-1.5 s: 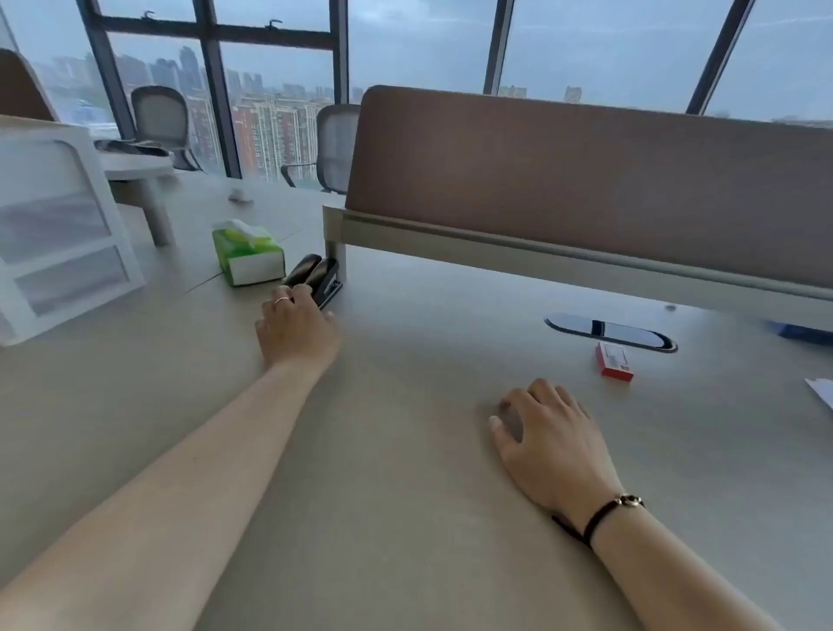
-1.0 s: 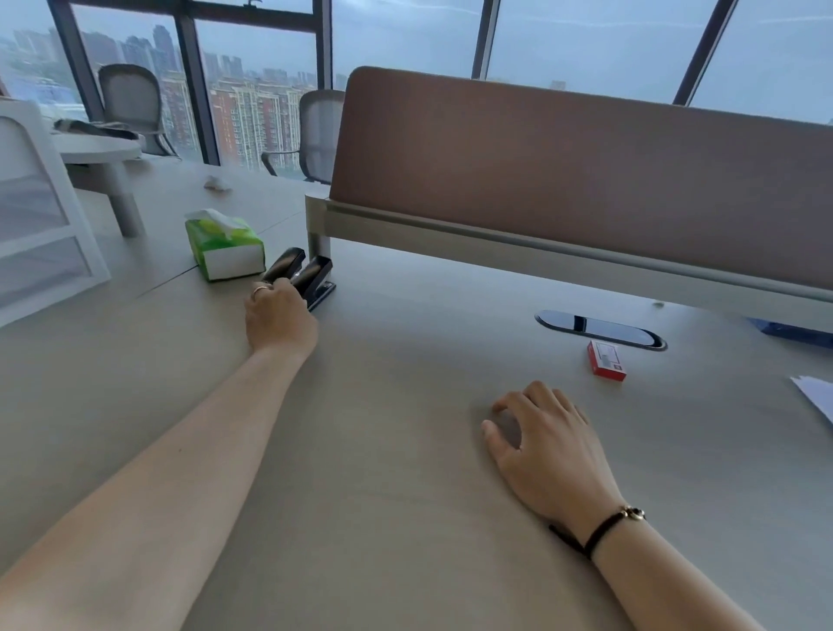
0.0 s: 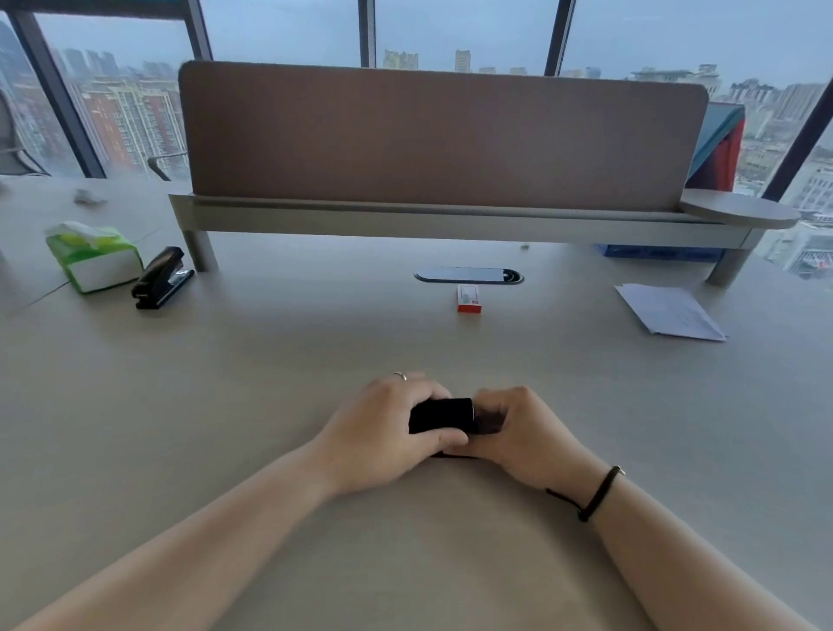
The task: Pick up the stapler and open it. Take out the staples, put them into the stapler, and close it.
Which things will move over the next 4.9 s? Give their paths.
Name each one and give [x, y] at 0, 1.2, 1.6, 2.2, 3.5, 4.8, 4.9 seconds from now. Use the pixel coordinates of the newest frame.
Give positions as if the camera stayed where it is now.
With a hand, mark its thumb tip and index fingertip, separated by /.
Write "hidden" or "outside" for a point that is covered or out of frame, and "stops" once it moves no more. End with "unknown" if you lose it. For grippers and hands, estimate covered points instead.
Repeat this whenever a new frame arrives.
black stapler: [442, 422] [398, 432] [389, 437] stops
red and white staple box: [469, 299] [469, 299] [469, 299] [463, 294] [427, 374] [419, 374] [416, 374]
left hand: [466, 435]/[456, 412] [309, 449]/[314, 432] [350, 319]/[350, 336] [364, 333]/[361, 340] [392, 385]/[396, 362] [386, 361]/[388, 341] [386, 361]/[390, 340]
right hand: [442, 450]/[466, 443] [470, 445]/[475, 429] [463, 417]/[468, 413] [458, 301]/[472, 297] [451, 388]/[447, 365] [439, 378]/[444, 352] [426, 358]/[429, 338]

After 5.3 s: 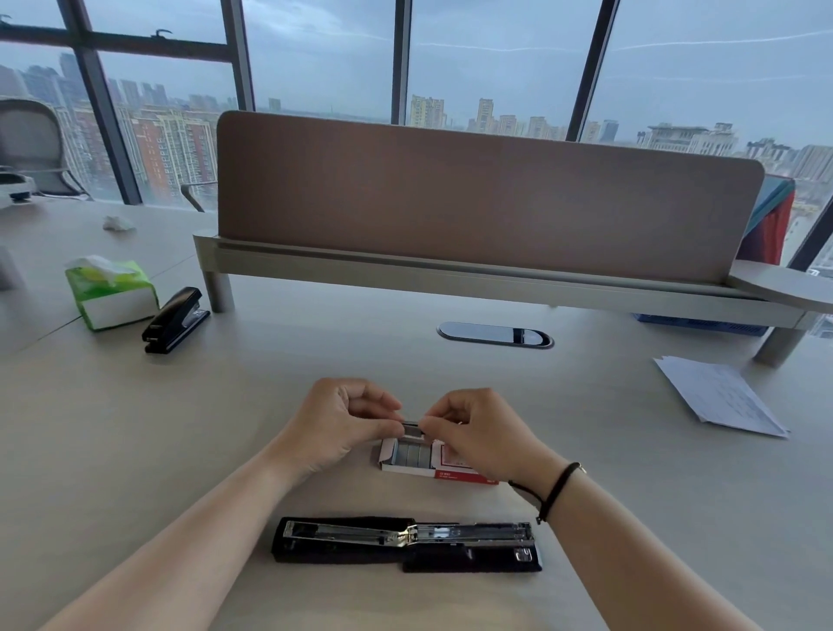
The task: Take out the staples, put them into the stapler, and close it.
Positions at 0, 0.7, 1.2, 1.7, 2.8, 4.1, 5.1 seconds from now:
black stapler: [407, 544] [407, 544] [407, 544] [407, 544] [407, 544] [407, 544] [436, 533]
strip of staples: [411, 427] [384, 404] hidden hidden hidden [514, 540] hidden
strip of staples: hidden [424, 425] [415, 453] [415, 453] [415, 453] hidden hidden
left hand: [400, 434]/[397, 410] [374, 412]/[379, 404] [393, 445]/[392, 425] [406, 451]/[401, 432] [398, 415]/[398, 413] [506, 552]/[511, 542] [383, 568]/[383, 521]
right hand: [421, 421]/[425, 434] [433, 431]/[435, 427] [435, 476]/[449, 446] [441, 478]/[442, 440] [458, 469]/[461, 421] [529, 544]/[523, 538] [518, 570]/[527, 544]

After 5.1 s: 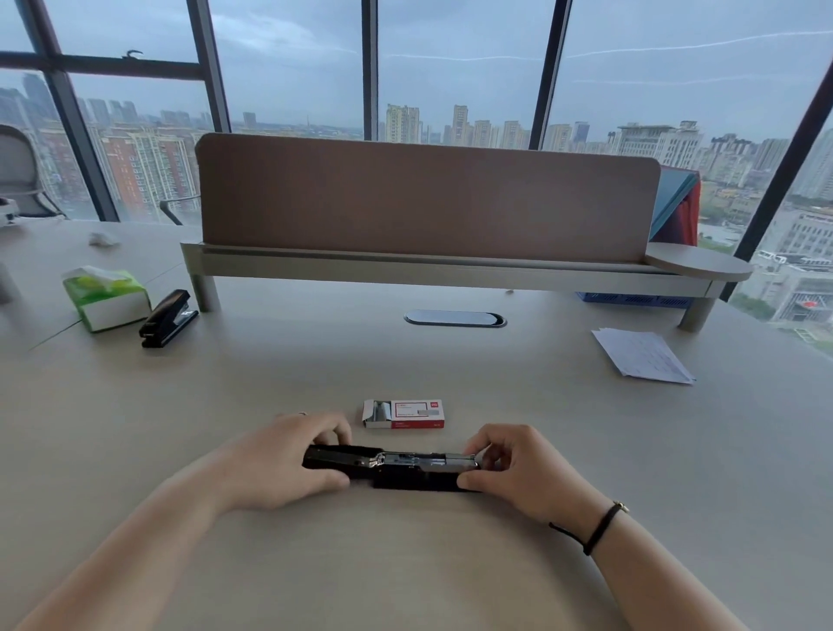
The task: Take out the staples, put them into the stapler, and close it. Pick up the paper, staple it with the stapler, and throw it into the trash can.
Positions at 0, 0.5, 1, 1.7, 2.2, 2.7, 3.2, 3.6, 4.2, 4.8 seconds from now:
black stapler: [397, 468] [408, 468] [418, 471] [419, 473] [410, 484] stops
white paper sheet with staple rows: [643, 355] [643, 355] [643, 355] [643, 355] [643, 355] [645, 353] [654, 339] [650, 351] [549, 421] [520, 518]
left hand: [350, 484]/[349, 451] [391, 458]/[395, 384] [418, 479]/[425, 452] [419, 479]/[425, 455] [529, 377]/[529, 384] [612, 355]/[618, 355] [638, 352]/[639, 352] [627, 338]/[629, 347] [526, 405]/[518, 410] [462, 439]/[429, 466]
right hand: [456, 482]/[464, 464] [449, 493]/[458, 477] [460, 445]/[452, 448] [457, 446]/[456, 462] [558, 389]/[558, 395] [653, 377]/[655, 372] [650, 365]/[658, 359] [657, 366]/[671, 348] [582, 406]/[574, 407] [531, 479]/[525, 471]

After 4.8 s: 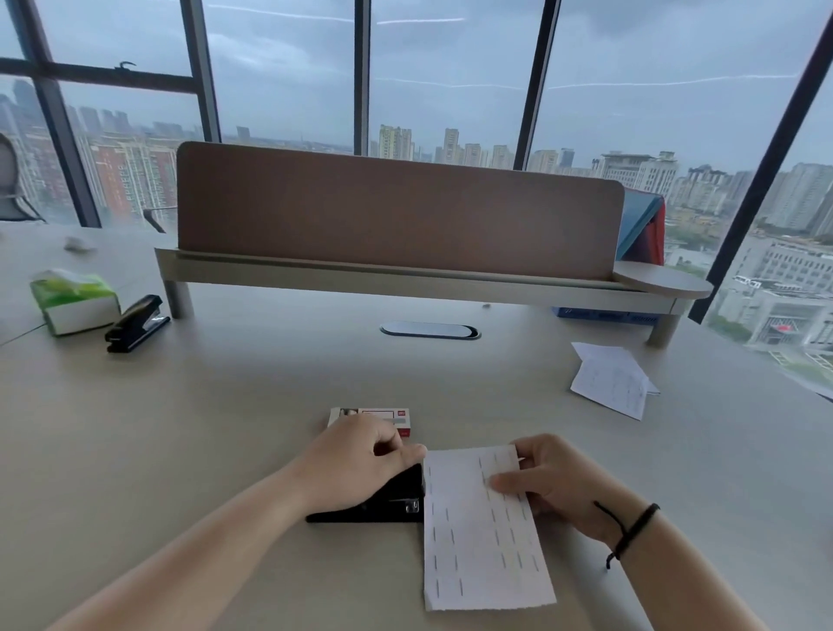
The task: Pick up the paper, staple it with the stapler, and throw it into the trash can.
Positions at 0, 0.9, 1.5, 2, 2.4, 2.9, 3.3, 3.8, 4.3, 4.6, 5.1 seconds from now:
black stapler: [371, 503] [376, 505] [377, 507] [384, 513] [380, 499] [368, 504] [345, 500] stops
white paper sheet with staple rows: [482, 527] [453, 541] [452, 541] [453, 539] [457, 535] [482, 521] [495, 442] [458, 404] [476, 426] [617, 498] outside
left hand: [423, 445]/[389, 473] [445, 437]/[396, 466] [441, 436]/[401, 466] [437, 442]/[410, 471] [416, 414]/[385, 442] [405, 431]/[413, 421] [445, 447]/[435, 461] [426, 419]/[433, 442] [442, 423]/[460, 445] [547, 481]/[569, 507] outside
right hand: [492, 487]/[487, 479] [463, 493]/[463, 467] [460, 494]/[460, 464] [455, 482]/[457, 452] [464, 488]/[458, 449] [483, 476]/[471, 449] [488, 434]/[469, 429] [489, 455]/[494, 470] [512, 445]/[496, 454] [649, 567]/[650, 588] outside

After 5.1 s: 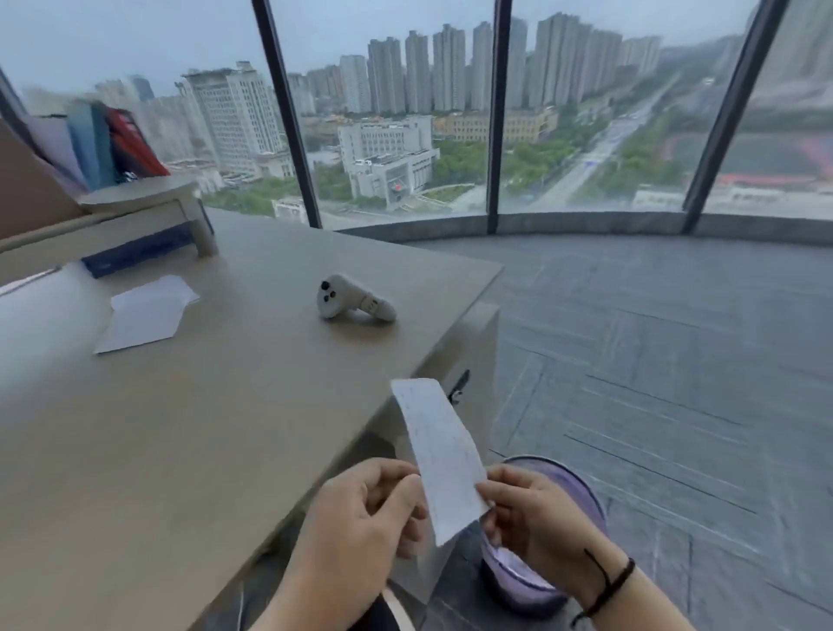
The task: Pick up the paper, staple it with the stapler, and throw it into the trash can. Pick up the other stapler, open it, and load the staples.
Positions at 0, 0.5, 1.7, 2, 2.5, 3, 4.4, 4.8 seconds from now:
white paper sheet with staple rows: [442, 455] [542, 533] hidden hidden hidden hidden hidden hidden
left hand: [415, 486]/[426, 489] [498, 512]/[506, 521] outside outside outside outside outside unknown
right hand: [471, 495]/[471, 496] [566, 572]/[560, 571] outside outside outside outside outside outside

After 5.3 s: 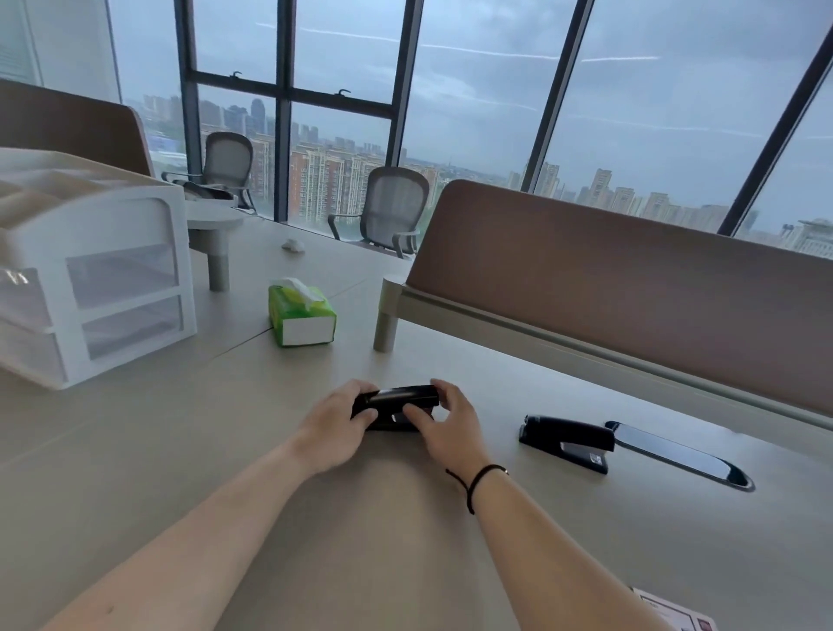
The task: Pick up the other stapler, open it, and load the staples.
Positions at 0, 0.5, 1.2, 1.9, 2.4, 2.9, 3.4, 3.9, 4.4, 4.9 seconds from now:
black stapler: [396, 407] [528, 595] outside outside outside outside stops
red and white staple box: [674, 612] [674, 612] [674, 612] [674, 612] [674, 612] [674, 612] [665, 608] outside outside outside
strip of staples: hidden hidden hidden hidden hidden hidden hidden hidden outside [622, 589]
left hand: [369, 410]/[374, 389] [527, 616]/[541, 579] outside outside outside outside outside/[674, 599] outside/[662, 622] outside [623, 615]/[627, 575]
right hand: [407, 409]/[431, 384] [540, 619]/[558, 583] outside outside outside outside outside/[690, 613] outside/[715, 596] outside/[677, 620] outside/[680, 609]

